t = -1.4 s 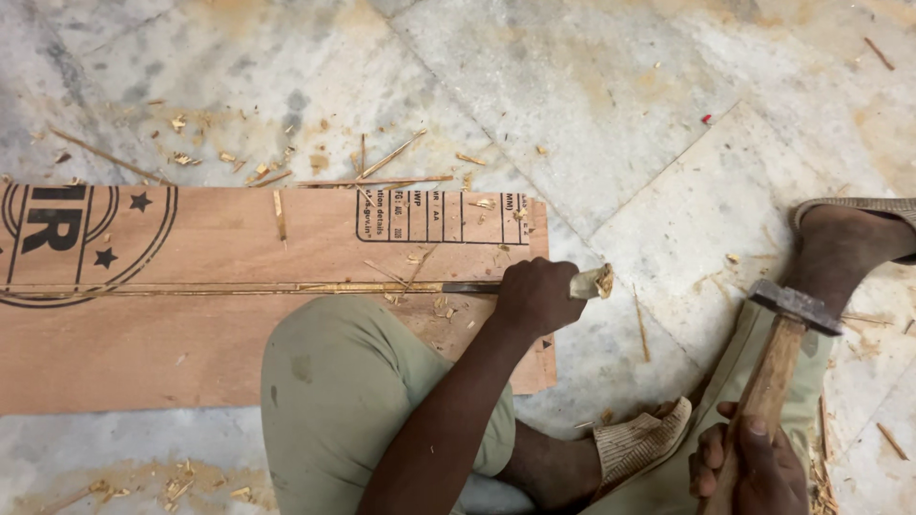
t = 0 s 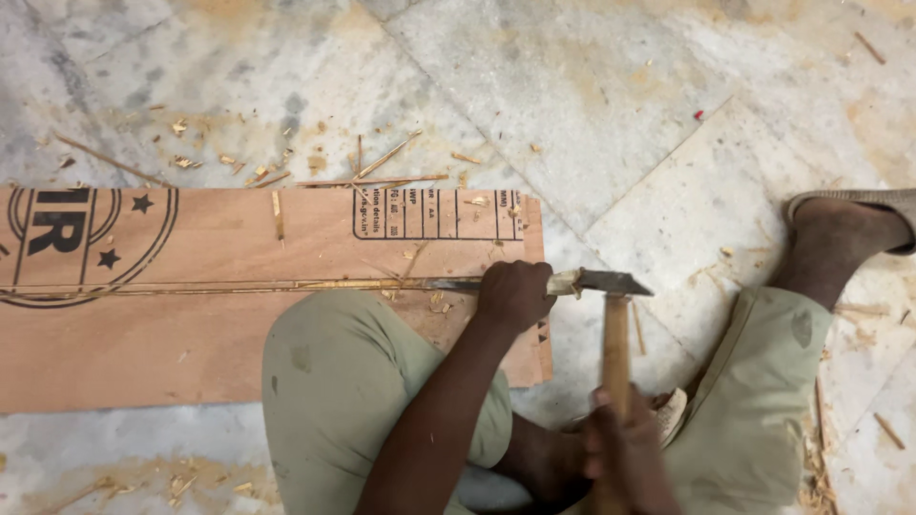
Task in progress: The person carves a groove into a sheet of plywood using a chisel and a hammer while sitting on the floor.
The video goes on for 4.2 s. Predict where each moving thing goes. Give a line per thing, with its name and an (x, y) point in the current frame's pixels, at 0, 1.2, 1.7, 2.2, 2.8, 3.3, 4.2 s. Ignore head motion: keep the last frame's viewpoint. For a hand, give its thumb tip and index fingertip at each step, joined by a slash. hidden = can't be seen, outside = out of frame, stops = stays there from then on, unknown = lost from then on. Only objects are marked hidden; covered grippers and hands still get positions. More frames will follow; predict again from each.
chisel with green and white handle: (508, 285) (510, 282) (517, 284) (519, 285) (515, 283) (507, 285) (530, 299)
hammer with wooden handle: (615, 365) (714, 364) (700, 367) (718, 410) (618, 369) (620, 377) (748, 390)
left hand: (560, 297)/(547, 289) (570, 291)/(554, 279) (570, 288)/(556, 291) (571, 289)/(558, 288) (556, 296)/(548, 291) (553, 295)/(543, 288) (580, 313)/(568, 309)
right hand: (696, 411)/(675, 410) (705, 402)/(675, 392) (692, 406)/(660, 401) (657, 403)/(639, 391) (610, 399)/(600, 405) (637, 389)/(622, 387) (736, 420)/(706, 413)

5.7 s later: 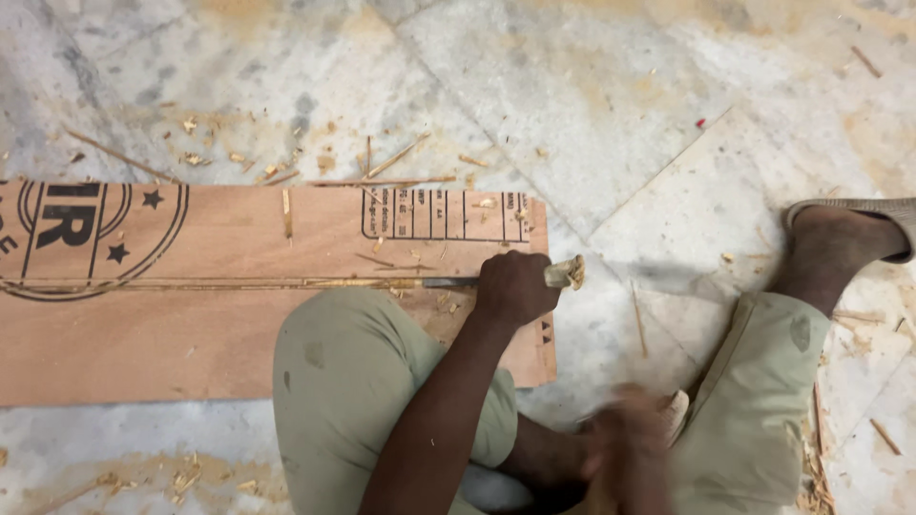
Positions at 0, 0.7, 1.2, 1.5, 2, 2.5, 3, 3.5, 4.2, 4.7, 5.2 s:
chisel with green and white handle: (505, 279) (492, 268) (447, 257) (471, 267) (487, 275) (484, 275) (482, 278) (487, 295) (475, 283) (473, 277) (477, 274)
hammer with wooden handle: (630, 372) (684, 341) (586, 379) (687, 366) (686, 381) (624, 346) (639, 388) (674, 483) (633, 414) (647, 390) (646, 356)
left hand: (555, 283)/(542, 275) (538, 287)/(529, 275) (490, 245)/(488, 239) (529, 275)/(518, 250) (540, 289)/(527, 281) (535, 284)/(523, 278) (533, 296)/(523, 288) (538, 320)/(531, 298) (526, 300)/(521, 284) (523, 288)/(514, 280) (526, 284)/(517, 273)
right hand: (596, 407)/(587, 405) (668, 369)/(658, 371) (575, 416)/(570, 417) (674, 393)/(645, 389) (674, 426)/(633, 409) (614, 399)/(586, 379) (628, 436)/(597, 416) outside/(612, 508) (596, 477)/(574, 459) (596, 471)/(570, 435) (636, 415)/(608, 393)

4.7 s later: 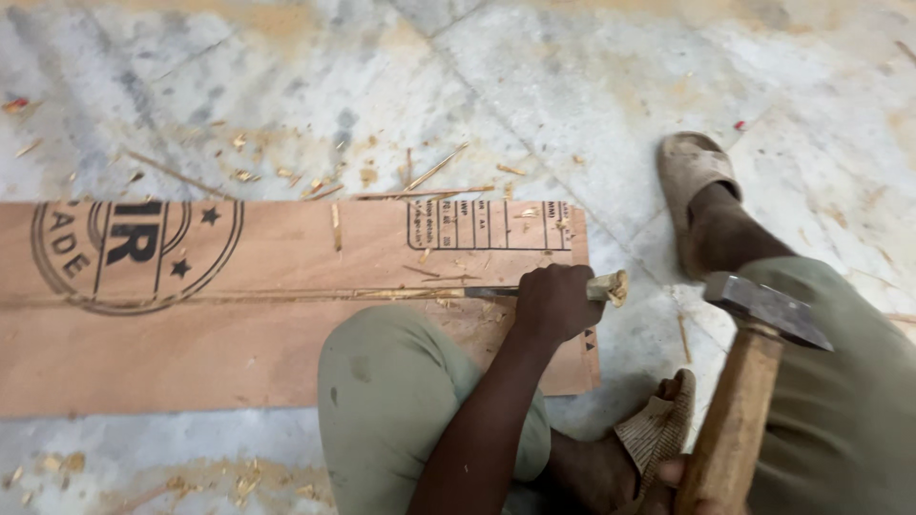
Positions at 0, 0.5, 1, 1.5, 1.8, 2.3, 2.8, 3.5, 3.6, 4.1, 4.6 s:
chisel with green and white handle: (547, 290) (549, 288) (552, 287) (551, 286) (545, 289) (531, 285) (532, 284) (373, 213) (405, 246) (394, 245) (422, 240)
hammer with wooden handle: (740, 398) (734, 364) (863, 419) (801, 391) (886, 407) (863, 346) (669, 366) (738, 360) (729, 353) (714, 361) (699, 362)
left hand: (598, 300)/(587, 292) (600, 296)/(589, 285) (605, 295)/(590, 290) (604, 286)/(590, 281) (597, 289)/(584, 286) (584, 292)/(568, 286) (567, 294)/(557, 290) (436, 199)/(419, 189) (471, 249)/(449, 217) (424, 262)/(429, 253) (465, 235)/(473, 206)
right hand: (694, 479)/(660, 444) (731, 423)/(694, 402) (838, 403)/(802, 382) (687, 410)/(674, 406) (743, 400)/(729, 383) (775, 381)/(758, 366) (641, 380)/(633, 391) (729, 390)/(700, 385) (721, 382)/(691, 382) (705, 392)/(675, 385) (695, 388)/(665, 388)

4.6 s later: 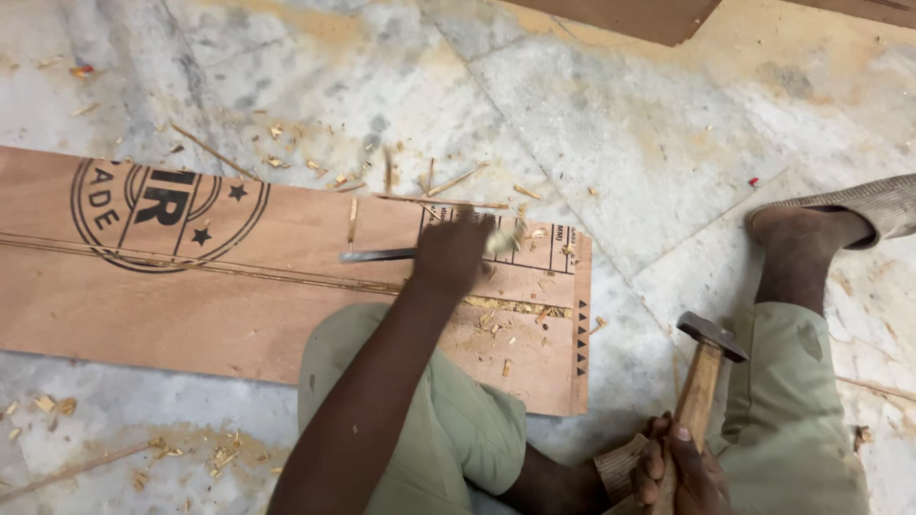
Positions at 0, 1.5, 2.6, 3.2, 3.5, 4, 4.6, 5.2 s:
chisel with green and white handle: (432, 252) (513, 303) (521, 308) (502, 304) (442, 215) (405, 245) (391, 271) (390, 286)
hammer with wooden handle: (693, 403) (683, 396) (633, 397) (725, 391) (728, 409) (694, 404) (681, 403) (650, 417)
left hand: (474, 251)/(486, 224) (568, 313)/(555, 305) (559, 325)/(551, 315) (539, 307)/(531, 302) (492, 222)/(483, 211) (426, 270)/(432, 263) (419, 295)/(425, 281) (427, 290)/(428, 285)
right hand: (686, 429)/(657, 425) (677, 431)/(645, 424) (611, 434)/(606, 436) (706, 434)/(672, 424) (716, 440)/(681, 429) (682, 432)/(653, 425) (669, 434)/(642, 428) (639, 443)/(616, 436)

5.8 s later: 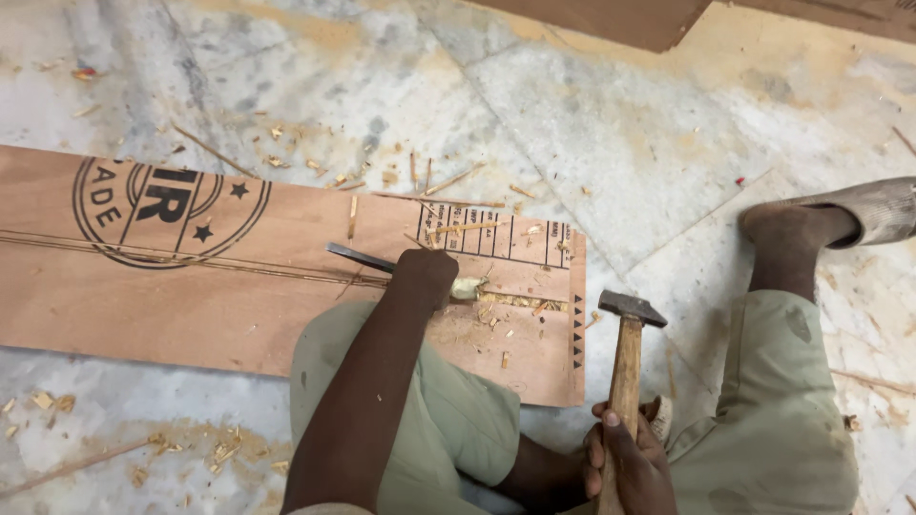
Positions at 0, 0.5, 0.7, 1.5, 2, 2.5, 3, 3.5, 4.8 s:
chisel with green and white handle: (406, 272) (470, 272) (535, 304) (588, 286) (585, 289) (580, 285) (554, 282) (517, 295) (861, 433)
hammer with wooden handle: (624, 386) (621, 372) (645, 370) (604, 319) (601, 323) (595, 315) (645, 339) (648, 357) outside
long thin wood sliver: hidden hidden hidden hidden hidden (599, 151) (655, 159) stops
left hand: (434, 290)/(440, 281) (529, 295)/(513, 280) (583, 327)/(569, 317) (410, 261)/(415, 252) (404, 263)/(406, 264) (552, 213)/(506, 201) (605, 298)/(588, 280) (571, 320)/(548, 310) outside
right hand: (611, 412)/(596, 410) (615, 398)/(595, 399) (638, 398)/(618, 395) (571, 315)/(587, 312) (570, 323)/(587, 319) (560, 314)/(575, 311) (611, 339)/(625, 326) (628, 371)/(626, 365) outside

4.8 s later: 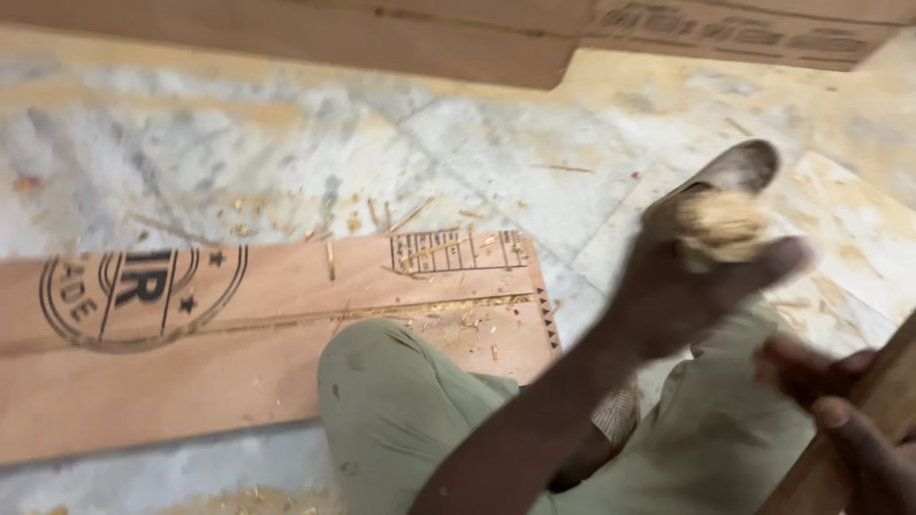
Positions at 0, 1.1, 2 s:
chisel with green and white handle: (708, 250) (592, 306) (580, 316)
hammer with wooden handle: (852, 436) (621, 323) (611, 334)
left hand: (787, 259)/(763, 260) (369, 281)/(368, 283) (416, 242)/(394, 230)
right hand: (824, 387)/(836, 360) (593, 355)/(598, 337) (589, 363)/(592, 346)

